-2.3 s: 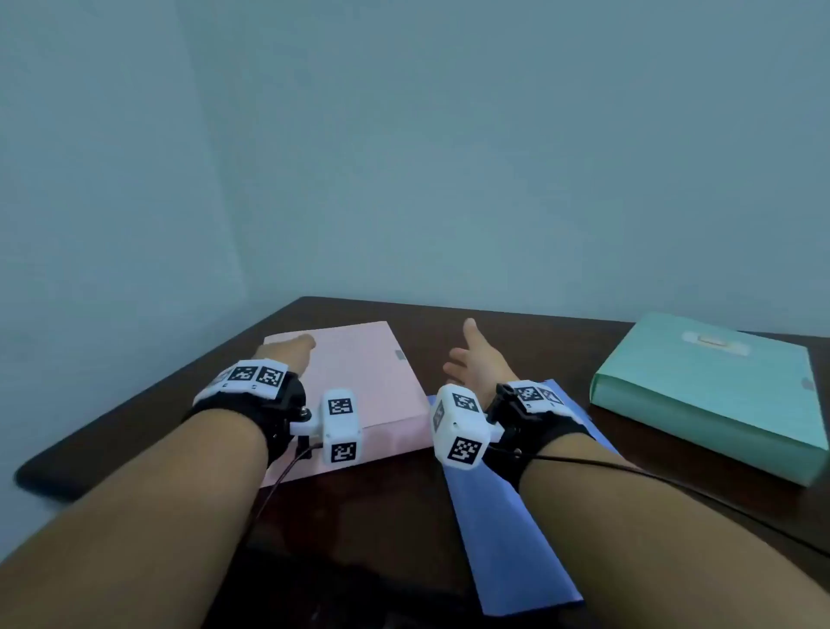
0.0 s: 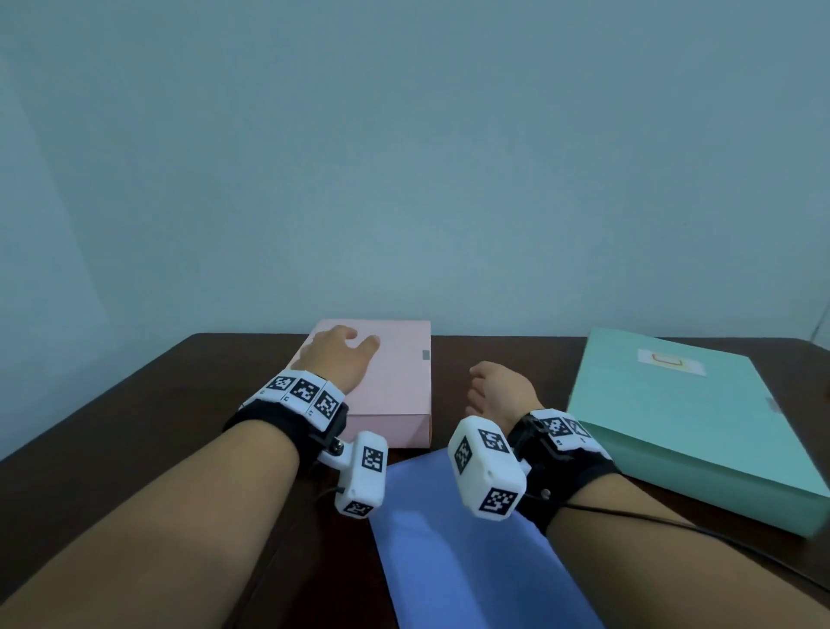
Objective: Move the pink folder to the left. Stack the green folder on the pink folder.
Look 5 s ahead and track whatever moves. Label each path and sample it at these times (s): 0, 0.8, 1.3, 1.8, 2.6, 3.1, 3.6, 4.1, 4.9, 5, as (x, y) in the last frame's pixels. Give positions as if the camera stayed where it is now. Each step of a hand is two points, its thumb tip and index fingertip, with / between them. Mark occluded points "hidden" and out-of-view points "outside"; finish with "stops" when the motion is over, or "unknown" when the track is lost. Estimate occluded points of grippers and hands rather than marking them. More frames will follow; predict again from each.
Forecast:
pink box folder: (380, 376) (345, 431) stops
green box folder: (687, 415) (687, 415) (699, 411) (669, 391) (414, 334) (341, 333) (339, 352) (345, 386) stops
left hand: (376, 335)/(356, 332) (613, 395)/(558, 389) (623, 418)/(567, 419) (567, 389)/(538, 390) (323, 346)/(308, 343) (248, 356)/(248, 351) (249, 367)/(253, 368) (252, 361)/(228, 366) (385, 465)/(350, 462) (392, 471)/(356, 466)

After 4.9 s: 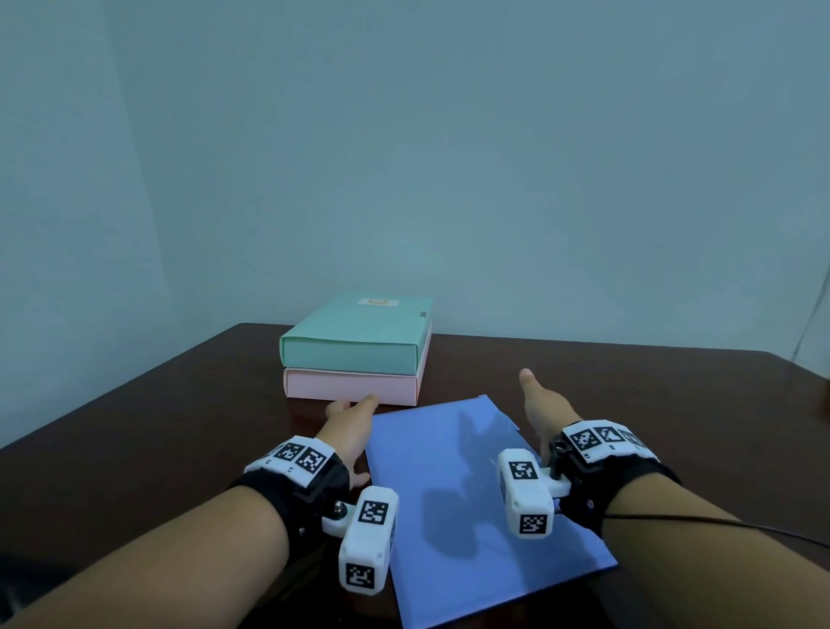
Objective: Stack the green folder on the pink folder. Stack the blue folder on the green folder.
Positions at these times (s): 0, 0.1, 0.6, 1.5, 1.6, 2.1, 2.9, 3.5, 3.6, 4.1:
thin blue folder: (467, 493) (467, 493) (478, 489) (408, 346) (410, 322) (382, 287) (377, 320) (379, 322) (374, 315) (375, 326)
left hand: (375, 392)/(353, 399) (380, 396)/(357, 401) (418, 438)/(417, 425) (344, 306)/(338, 306) (351, 317)/(341, 316) (318, 292)/(300, 312) (317, 313)/(304, 309) (308, 321)/(305, 312) stops
right hand: (528, 372)/(525, 411) (534, 377)/(531, 415) (529, 434)/(535, 433) (481, 361)/(473, 346) (475, 348)/(469, 333) (417, 312)/(429, 294) (389, 317)/(399, 307) (399, 318)/(414, 299) (396, 312)/(408, 290) (404, 326)/(418, 314)

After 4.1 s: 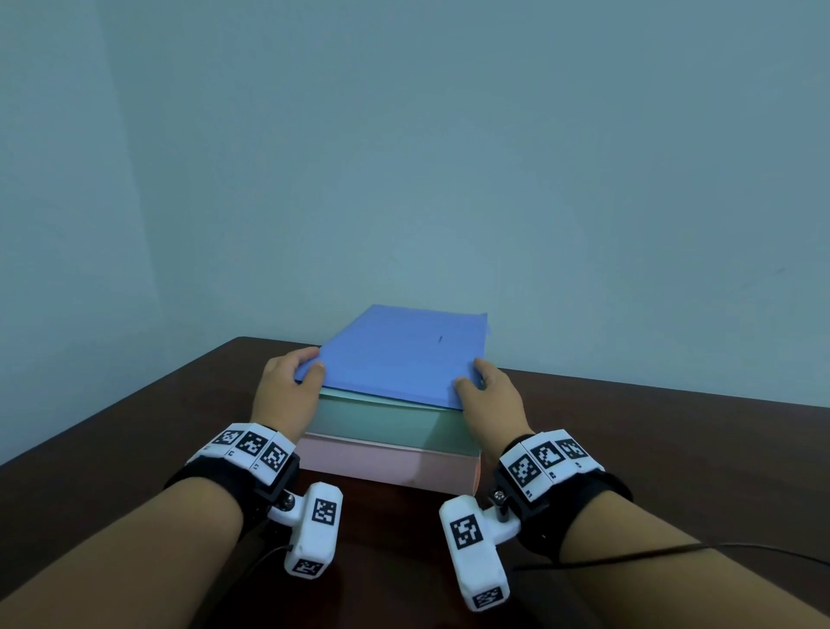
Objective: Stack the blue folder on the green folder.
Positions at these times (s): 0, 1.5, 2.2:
right hand: (460, 377)/(476, 356) (449, 383)/(469, 385) (451, 383)/(471, 391)

